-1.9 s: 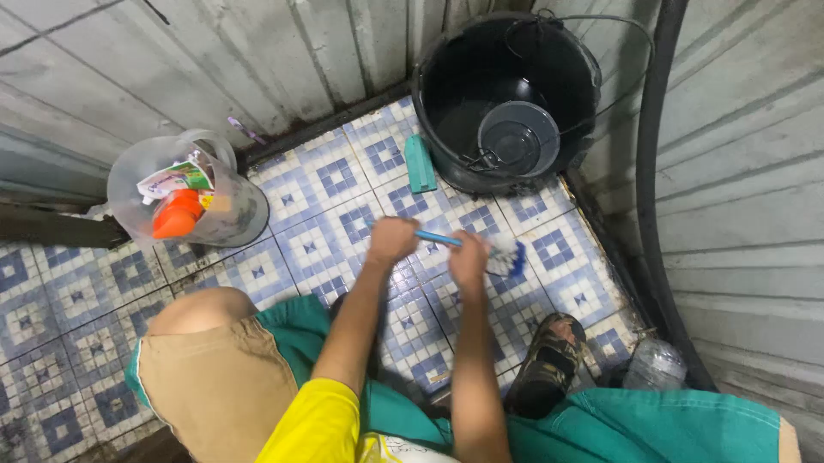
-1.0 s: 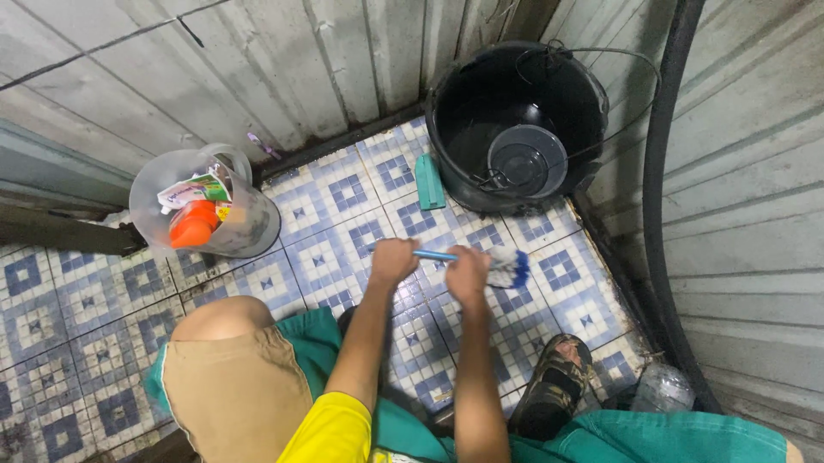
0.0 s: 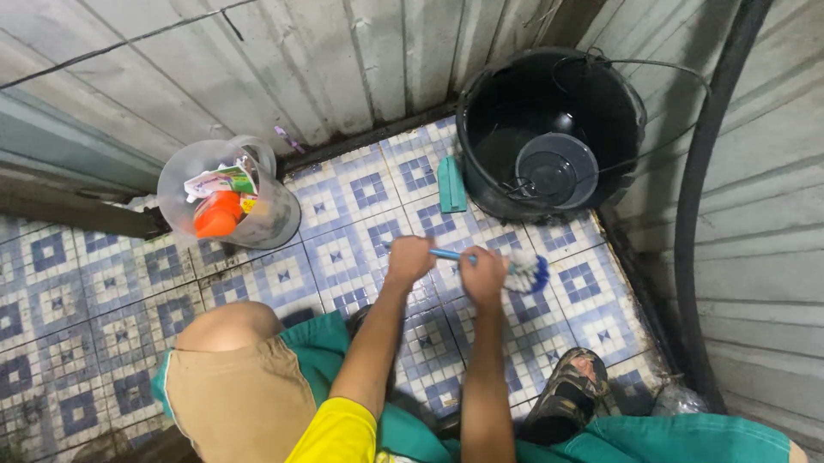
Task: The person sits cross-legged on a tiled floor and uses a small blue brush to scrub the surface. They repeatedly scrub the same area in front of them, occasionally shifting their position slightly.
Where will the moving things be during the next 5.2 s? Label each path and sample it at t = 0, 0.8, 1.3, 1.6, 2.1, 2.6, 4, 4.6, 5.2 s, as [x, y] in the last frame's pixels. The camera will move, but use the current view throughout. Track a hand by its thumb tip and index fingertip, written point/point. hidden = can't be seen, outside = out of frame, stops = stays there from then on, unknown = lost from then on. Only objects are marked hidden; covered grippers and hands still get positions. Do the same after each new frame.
blue-handled toilet brush: [471, 258] [461, 263] [446, 258] [448, 251] [456, 251] [467, 255] [492, 277] [507, 277] [511, 275]
left hand: [432, 254]/[426, 252] [422, 262]/[417, 263] [408, 258]/[403, 258] [409, 248]/[403, 251] [413, 254]/[408, 256] [427, 256]/[420, 256] [458, 273]/[450, 270] [470, 267]/[463, 264] [478, 262]/[468, 261]
right hand: [460, 256]/[462, 259] [453, 258]/[452, 261] [436, 258]/[435, 257] [438, 248]/[438, 250] [448, 246]/[447, 247] [460, 248]/[460, 252] [491, 269]/[488, 272] [507, 271]/[501, 273] [512, 270]/[506, 270]

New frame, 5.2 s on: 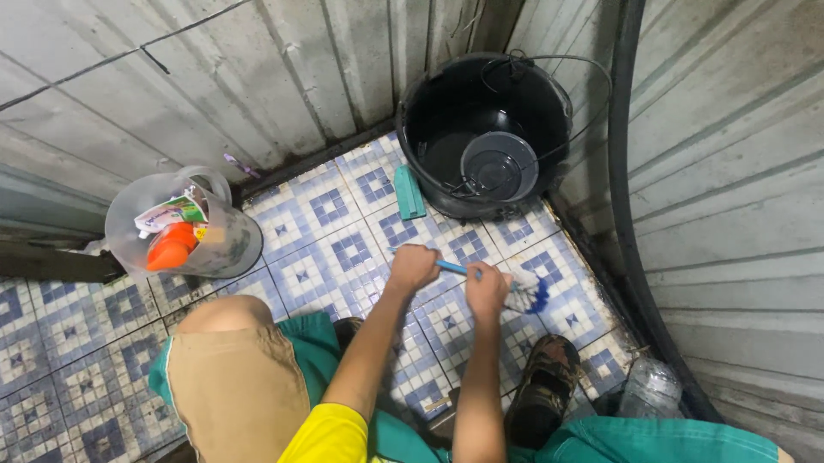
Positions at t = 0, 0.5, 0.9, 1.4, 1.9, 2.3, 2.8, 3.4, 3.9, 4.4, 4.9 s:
blue-handled toilet brush: [472, 273] [478, 273] [481, 281] [475, 278] [470, 277] [443, 266] [430, 265] [432, 266] [434, 265] [437, 266] [449, 270]
left hand: [439, 264]/[430, 264] [443, 266]/[435, 263] [448, 273]/[441, 270] [442, 270]/[435, 268] [436, 272]/[429, 271] [407, 263]/[399, 264] [392, 266]/[386, 269] [394, 266]/[389, 267] [397, 266]/[391, 265] [399, 265]/[393, 266] [415, 266]/[409, 266]
right hand: [472, 268]/[467, 269] [475, 271]/[469, 273] [481, 275]/[477, 277] [471, 273]/[470, 278] [465, 274]/[464, 278] [436, 266]/[436, 266] [415, 266]/[414, 266] [422, 268]/[421, 268] [425, 267]/[423, 267] [426, 269]/[424, 269] [442, 271]/[439, 273]

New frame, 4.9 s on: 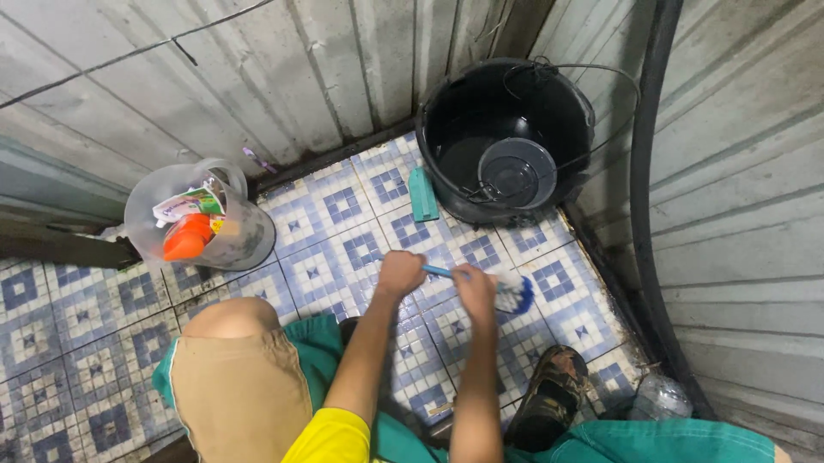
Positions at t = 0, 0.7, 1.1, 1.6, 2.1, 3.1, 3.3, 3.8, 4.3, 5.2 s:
blue-handled toilet brush: [458, 275] [498, 283] [490, 285] [485, 284] [477, 280] [443, 273] [426, 266] [438, 269] [451, 274] [478, 284]
left hand: [424, 269]/[418, 268] [463, 274]/[455, 272] [455, 275]/[447, 271] [451, 276]/[443, 273] [443, 270]/[436, 268] [408, 271]/[402, 270] [394, 260]/[381, 271] [407, 260]/[395, 268] [420, 266]/[407, 271] [446, 277]/[435, 277]
right hand: [452, 276]/[448, 277] [495, 279]/[492, 278] [486, 281]/[481, 282] [480, 276]/[475, 282] [472, 274]/[467, 277] [436, 266]/[434, 272] [414, 265]/[414, 269] [429, 265]/[428, 271] [445, 271]/[441, 275] [475, 277]/[470, 283]

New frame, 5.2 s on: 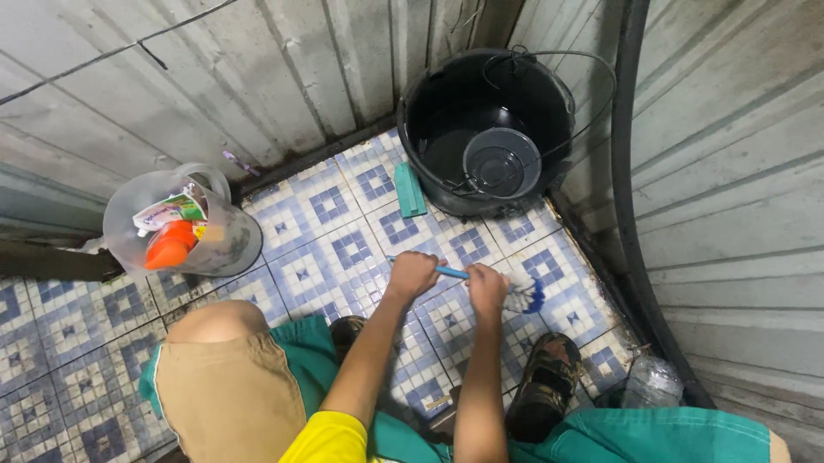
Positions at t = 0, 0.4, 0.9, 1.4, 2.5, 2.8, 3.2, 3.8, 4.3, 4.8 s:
blue-handled toilet brush: [471, 277] [461, 276] [467, 276] [458, 277] [451, 274] [453, 264] [461, 270] [440, 262] [428, 262] [425, 262]
left hand: [439, 271]/[428, 272] [431, 266]/[418, 269] [436, 266]/[424, 269] [429, 264]/[415, 270] [420, 270]/[410, 274] [421, 256]/[409, 264] [427, 267]/[420, 267] [404, 262]/[395, 265] [392, 266]/[384, 267] [388, 267]/[382, 267]
right hand: [468, 269]/[463, 276] [456, 273]/[452, 274] [461, 271]/[458, 274] [452, 271]/[448, 273] [446, 272]/[445, 275] [444, 259]/[444, 262] [456, 262]/[455, 265] [431, 257]/[431, 261] [419, 255]/[421, 264] [414, 254]/[415, 262]

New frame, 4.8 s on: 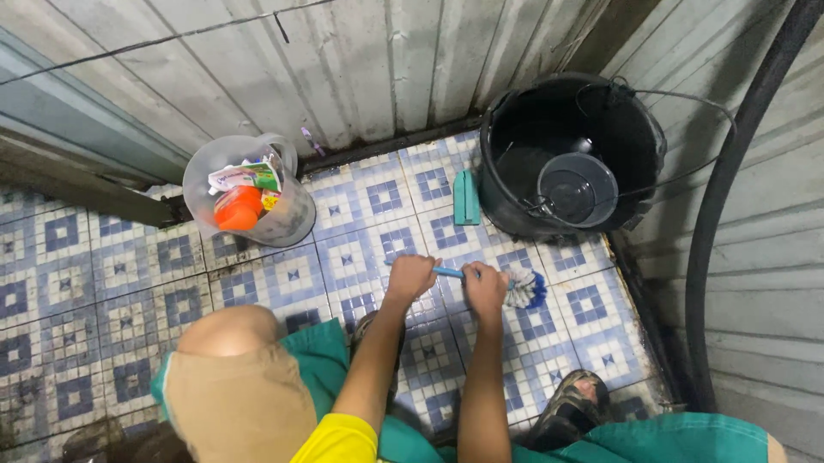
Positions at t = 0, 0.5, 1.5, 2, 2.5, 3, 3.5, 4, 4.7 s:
blue-handled toilet brush: [471, 275] [471, 266] [562, 274] [537, 279] [530, 270] [533, 267] [518, 269] [507, 266] [485, 260]
left hand: [433, 272]/[427, 271] [433, 253]/[430, 247] [468, 224]/[464, 208] [496, 280]/[499, 240] [514, 270]/[503, 263] [545, 279]/[536, 275] [529, 274]/[529, 277] [525, 262]/[513, 275] [502, 255]/[485, 257]
right hand: [463, 265]/[462, 274] [467, 262]/[464, 267] [554, 256]/[550, 276] [611, 274]/[601, 287] [631, 278]/[610, 295] [636, 273]/[614, 291] [614, 269]/[596, 289] [608, 265]/[589, 283] [592, 258]/[577, 278]

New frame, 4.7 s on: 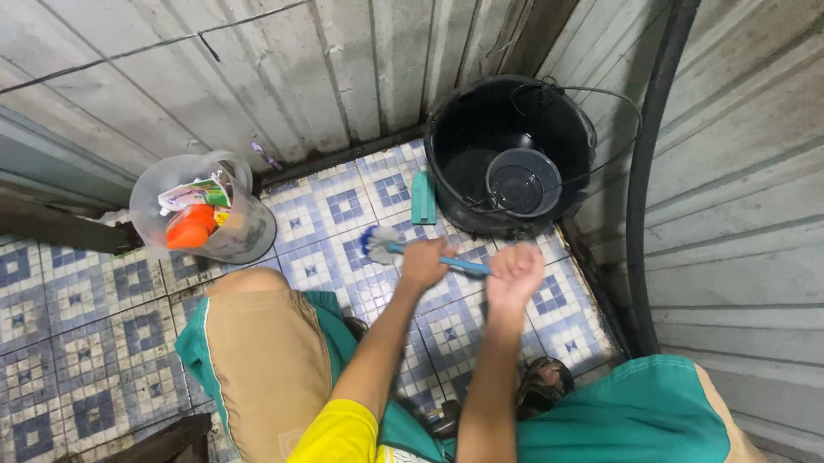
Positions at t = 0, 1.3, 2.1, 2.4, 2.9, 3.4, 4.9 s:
blue-handled toilet brush: [442, 258] [427, 256] [464, 262] [460, 261] [464, 263] [459, 260] [444, 262]
left hand: [458, 252]/[443, 256] [440, 247]/[432, 255] [475, 254]/[467, 261] [469, 256]/[463, 264] [473, 264]/[470, 261] [470, 255]/[467, 255] [452, 254]/[458, 238]
right hand: [538, 248]/[527, 267] [503, 249]/[497, 270] [565, 261]/[539, 278] [551, 257]/[536, 277] [552, 261]/[538, 275] [543, 261]/[532, 273] [527, 254]/[520, 263]

